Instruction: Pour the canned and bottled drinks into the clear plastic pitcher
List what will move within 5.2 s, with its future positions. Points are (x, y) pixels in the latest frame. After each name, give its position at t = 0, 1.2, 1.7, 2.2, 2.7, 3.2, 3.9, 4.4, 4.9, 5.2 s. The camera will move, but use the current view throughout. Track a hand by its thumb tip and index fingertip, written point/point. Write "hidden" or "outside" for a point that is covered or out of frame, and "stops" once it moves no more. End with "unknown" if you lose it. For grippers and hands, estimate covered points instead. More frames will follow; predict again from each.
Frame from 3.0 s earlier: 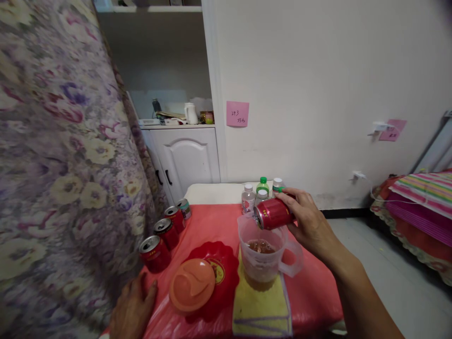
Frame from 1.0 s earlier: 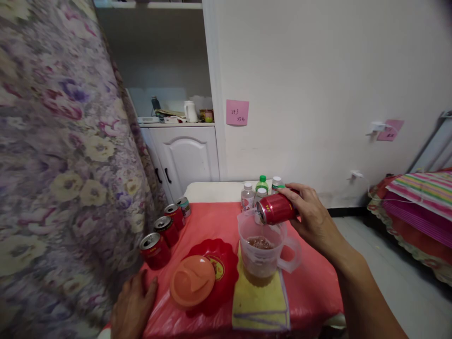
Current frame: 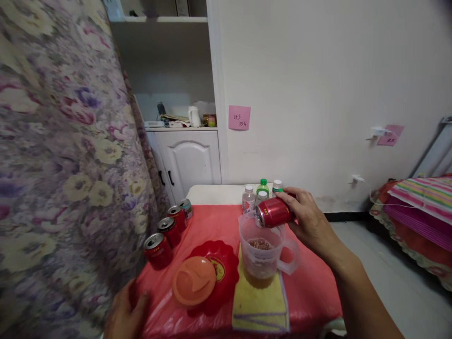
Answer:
red drink can: (275, 212) (275, 214) (279, 210) (279, 208) (280, 207) (282, 206) (286, 203) (287, 201) (284, 203) (282, 204)
right hand: (290, 213)/(275, 195) (293, 215)/(276, 194) (290, 219)/(292, 186) (295, 201)/(286, 193) (295, 201)/(288, 192) (298, 199)/(291, 190) (301, 198)/(296, 187) (303, 196)/(298, 185) (298, 198)/(295, 185) (297, 199)/(294, 186)

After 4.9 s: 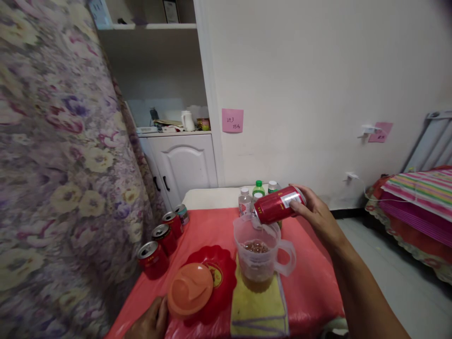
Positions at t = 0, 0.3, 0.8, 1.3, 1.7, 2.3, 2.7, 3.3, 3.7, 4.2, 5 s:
red drink can: (277, 205) (275, 206) (273, 208) (270, 209) (267, 209) (263, 212) (261, 215) (260, 218) (261, 223) (264, 222) (266, 221)
right hand: (290, 199)/(288, 187) (289, 200)/(287, 187) (285, 204)/(284, 188) (280, 208)/(280, 187) (274, 209)/(275, 187) (265, 213)/(268, 190) (261, 218)/(265, 193) (259, 222)/(260, 196) (261, 224)/(261, 198) (265, 223)/(265, 197) (268, 219)/(268, 197)

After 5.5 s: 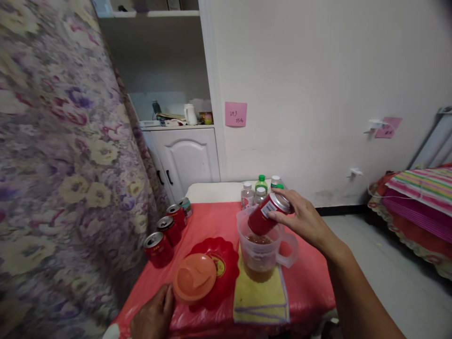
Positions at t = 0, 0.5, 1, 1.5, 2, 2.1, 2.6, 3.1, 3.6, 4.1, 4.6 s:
red drink can: (268, 213) (271, 210) (270, 211) (272, 210) (270, 208) (272, 205) (284, 201) (260, 214) (176, 252) (139, 285) (141, 285)
left hand: (170, 291)/(171, 290) (170, 291)/(171, 289) (170, 291)/(171, 290) (167, 294)/(169, 292) (166, 292)/(165, 283) (174, 286)/(173, 276) (236, 253)/(229, 236) (266, 229)/(234, 200) (181, 256)/(153, 239) (148, 282)/(126, 273) (152, 289)/(132, 281)
right hand: (270, 212)/(271, 191) (274, 208)/(274, 190) (273, 209)/(273, 190) (275, 209)/(275, 190) (280, 203)/(280, 193) (285, 199)/(282, 194) (307, 194)/(289, 193) (284, 208)/(261, 205) (287, 214)/(280, 198) (302, 204)/(295, 194) (303, 200)/(298, 192)

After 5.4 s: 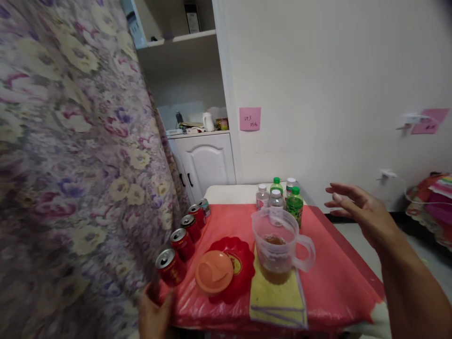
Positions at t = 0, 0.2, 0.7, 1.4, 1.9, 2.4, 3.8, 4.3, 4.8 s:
green plastic bottle: (295, 207) (295, 207) (295, 207) (293, 205) (293, 205) (301, 208) (325, 265) (325, 265) (327, 269)
green bottle cap: (296, 190) (296, 190) (296, 190) (296, 190) (294, 187) (304, 188) (337, 240) (340, 243) hidden
right hand: (332, 193)/(329, 188) (331, 193)/(329, 188) (323, 200)/(322, 196) (293, 215)/(299, 203) (288, 214)/(294, 206) (294, 216)/(301, 207) (318, 275)/(321, 251) (318, 280)/(318, 248) (318, 280)/(317, 250)

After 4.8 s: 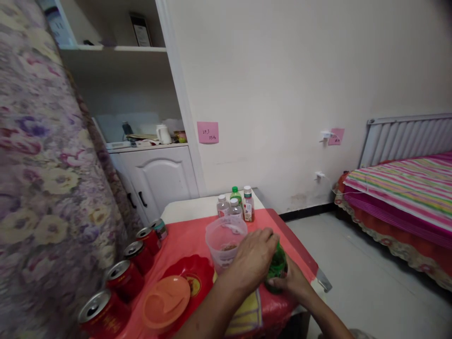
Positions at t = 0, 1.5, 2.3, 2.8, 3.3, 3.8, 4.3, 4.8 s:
green bottle cap: hidden hidden (276, 238) (268, 234) (257, 230) (160, 294) outside outside
left hand: (275, 249)/(278, 247) (283, 243)/(276, 240) (284, 242)/(273, 236) (283, 243)/(276, 238) (264, 232)/(262, 231) (167, 296)/(164, 285) outside/(124, 337) (140, 338)/(131, 338)
right hand: (269, 280)/(269, 251) (269, 280)/(269, 252) (269, 279)/(269, 250) (269, 279)/(269, 249) (268, 280)/(270, 251) (270, 282)/(271, 257) (272, 283)/(272, 262) (272, 286)/(272, 265)

